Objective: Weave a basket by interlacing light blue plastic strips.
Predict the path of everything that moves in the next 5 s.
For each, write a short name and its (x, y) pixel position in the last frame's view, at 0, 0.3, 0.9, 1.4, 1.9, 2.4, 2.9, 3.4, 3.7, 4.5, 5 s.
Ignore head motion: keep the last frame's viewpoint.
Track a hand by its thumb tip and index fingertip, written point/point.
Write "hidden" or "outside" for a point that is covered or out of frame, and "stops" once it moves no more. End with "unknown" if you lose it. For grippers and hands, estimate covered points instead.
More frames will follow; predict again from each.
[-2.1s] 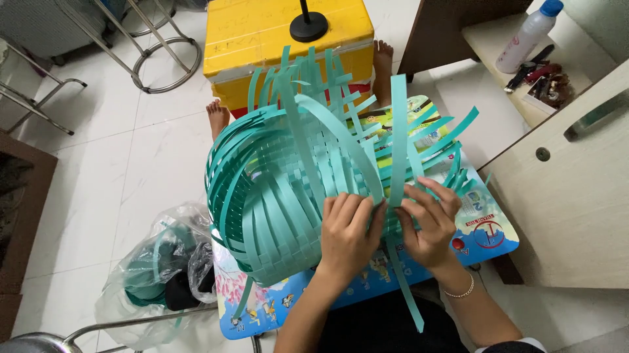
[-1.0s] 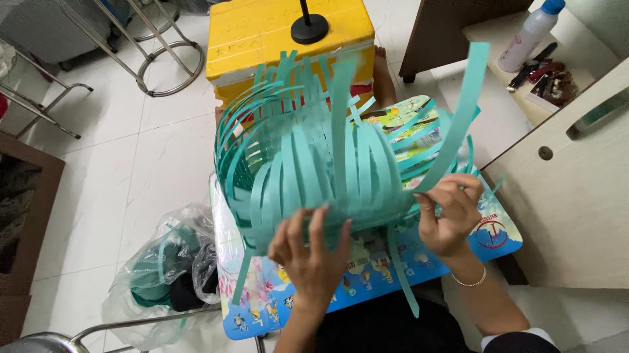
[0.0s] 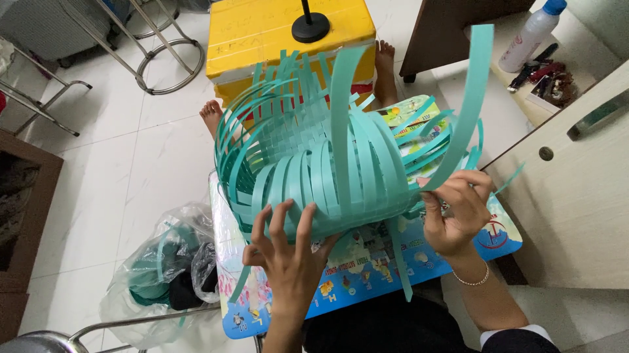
light blue woven plastic strip basket: (322, 169) (324, 168) (325, 168) (324, 165) (324, 164) (323, 160) (321, 158) (314, 161) (310, 163) (301, 167) (308, 163)
left hand: (339, 232)/(312, 209) (343, 228)/(313, 218) (321, 225)/(313, 227) (346, 220)/(315, 212) (346, 223)/(315, 206) (341, 225)/(317, 207) (343, 216)/(324, 205) (338, 210)/(320, 200) (343, 214)/(329, 217) (261, 216)/(268, 209) (287, 216)/(287, 212)
right hand: (427, 193)/(431, 193) (431, 193)/(431, 192) (436, 197)/(438, 197) (428, 188)/(450, 173) (355, 214)/(364, 179) (354, 217)/(364, 193) (367, 200)/(384, 177) (326, 207)/(318, 159) (301, 197)/(300, 137) (289, 196)/(281, 147) (301, 189)/(298, 142)

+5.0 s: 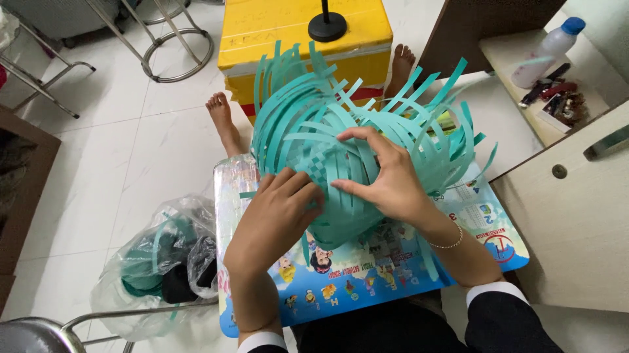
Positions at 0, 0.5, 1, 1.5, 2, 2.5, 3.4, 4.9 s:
light blue woven plastic strip basket: (344, 157) (345, 157) (351, 156) (349, 153) (350, 153) (354, 153) (355, 153) (368, 153)
left hand: (317, 208)/(318, 205) (315, 202)/(330, 169) (306, 202)/(309, 198) (345, 203)/(346, 174) (341, 177)/(352, 162) (331, 155)/(339, 151) (361, 176)/(352, 159) (354, 193)/(328, 115)
right hand: (335, 182)/(339, 134) (349, 169)/(358, 119) (357, 160)/(367, 111) (355, 156)/(366, 111) (364, 157)/(379, 82) (367, 157)/(388, 71) (360, 150)/(397, 75) (379, 126)/(408, 75)

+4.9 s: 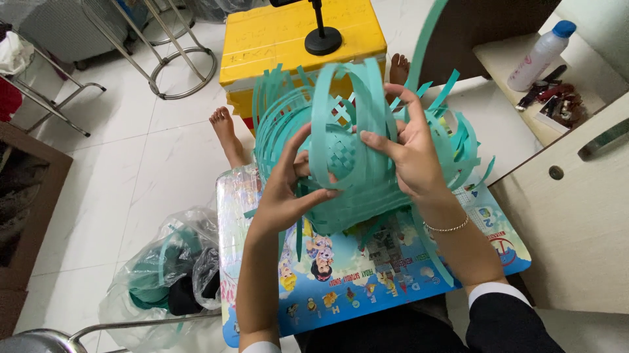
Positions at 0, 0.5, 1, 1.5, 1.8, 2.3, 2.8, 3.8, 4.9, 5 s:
left hand: (339, 194)/(312, 123) (330, 202)/(292, 116) (336, 189)/(301, 129) (354, 178)/(340, 130) (348, 179)/(331, 139) (324, 165)/(318, 142) (335, 173)/(338, 142) (343, 186)/(326, 164) (318, 163)/(275, 117) (307, 156)/(276, 129)
right hand: (361, 131)/(387, 84) (364, 133)/(382, 92) (365, 140)/(380, 98) (357, 153)/(373, 89) (362, 152)/(373, 89) (387, 167)/(388, 159) (363, 151)/(366, 135) (349, 133)/(352, 123) (364, 141)/(353, 108) (355, 139)/(353, 118)

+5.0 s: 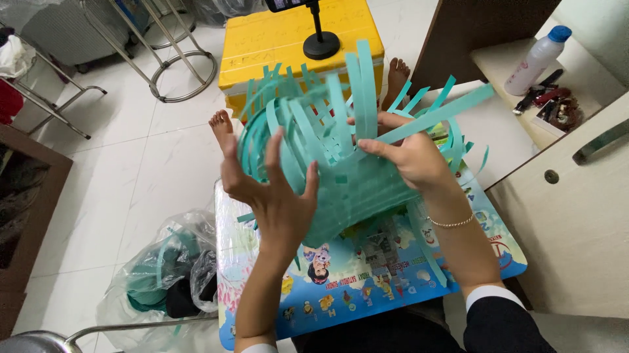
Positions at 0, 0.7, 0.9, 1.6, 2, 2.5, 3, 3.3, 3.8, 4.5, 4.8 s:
light blue woven plastic strip basket: (344, 167) (336, 168) stops
left hand: (310, 159)/(280, 133) (322, 178)/(314, 178) (313, 172)/(293, 161) (303, 167)/(311, 155) (323, 181)/(331, 163) (329, 181)/(323, 185) (325, 180)/(328, 172) (317, 177)/(321, 176) (296, 165)/(304, 161) (326, 179)/(338, 157) (323, 178)/(343, 157)
right hand: (357, 143)/(355, 122) (342, 177)/(345, 160) (338, 171)/(346, 154) (350, 180)/(355, 163) (340, 175)/(340, 153) (344, 160)/(348, 147) (354, 184)/(333, 148) (354, 186)/(335, 168) (347, 160)/(329, 168) (343, 174)/(324, 173) (342, 191)/(327, 181)

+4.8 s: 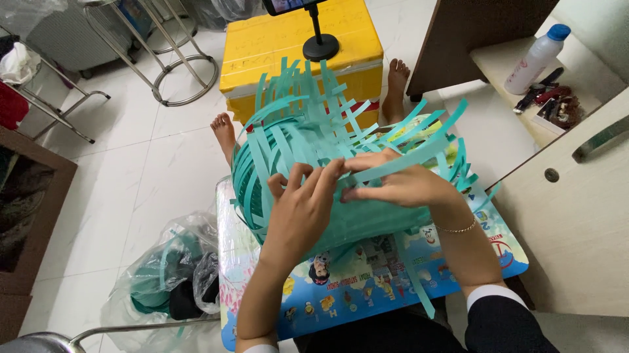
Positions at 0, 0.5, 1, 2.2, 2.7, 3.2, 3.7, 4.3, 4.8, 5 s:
light blue woven plastic strip basket: (332, 172) (331, 171) (329, 171) (334, 174) (338, 172) (330, 161) (330, 158) (325, 163) stops
left hand: (321, 180)/(341, 160) (327, 185)/(338, 174) (309, 167)/(314, 164) (314, 179)/(321, 169) (339, 189)/(333, 163) (310, 179)/(305, 177) (307, 185)/(306, 178) (311, 170)/(301, 165) (317, 174)/(312, 177) (309, 171)/(305, 174)
right hand: (341, 193)/(326, 183) (337, 190)/(343, 182) (334, 182)/(344, 173) (328, 183)/(336, 182) (342, 165)/(336, 166) (358, 176)/(352, 179) (338, 161)/(330, 145) (333, 175)/(347, 160) (335, 173)/(347, 165) (333, 184)/(343, 176)

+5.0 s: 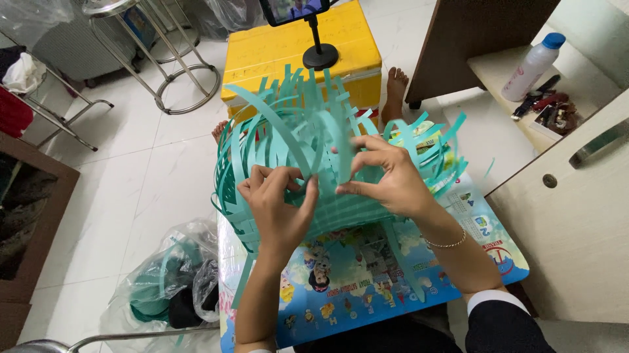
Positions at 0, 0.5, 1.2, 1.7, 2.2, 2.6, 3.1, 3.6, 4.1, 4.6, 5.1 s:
light blue woven plastic strip basket: (324, 173) (328, 173) (328, 176) (325, 176) (326, 177) (326, 178) (320, 177) (316, 177) stops
left hand: (310, 177)/(305, 180) (324, 184)/(315, 191) (348, 195)/(351, 175) (339, 196)/(348, 160) (340, 196)/(355, 170) (349, 192)/(346, 165) (343, 197)/(338, 195) (330, 187)/(321, 185) (308, 169)/(302, 178) (331, 187)/(328, 168) (337, 189)/(320, 196)
right hand: (333, 189)/(342, 181) (345, 162)/(345, 160) (357, 166)/(354, 151) (365, 158)/(362, 131) (363, 156)/(360, 107) (354, 170)/(350, 111) (344, 171)/(346, 172) (352, 178)/(349, 171) (345, 177)/(347, 172) (341, 177)/(340, 173) (341, 162)/(343, 158)

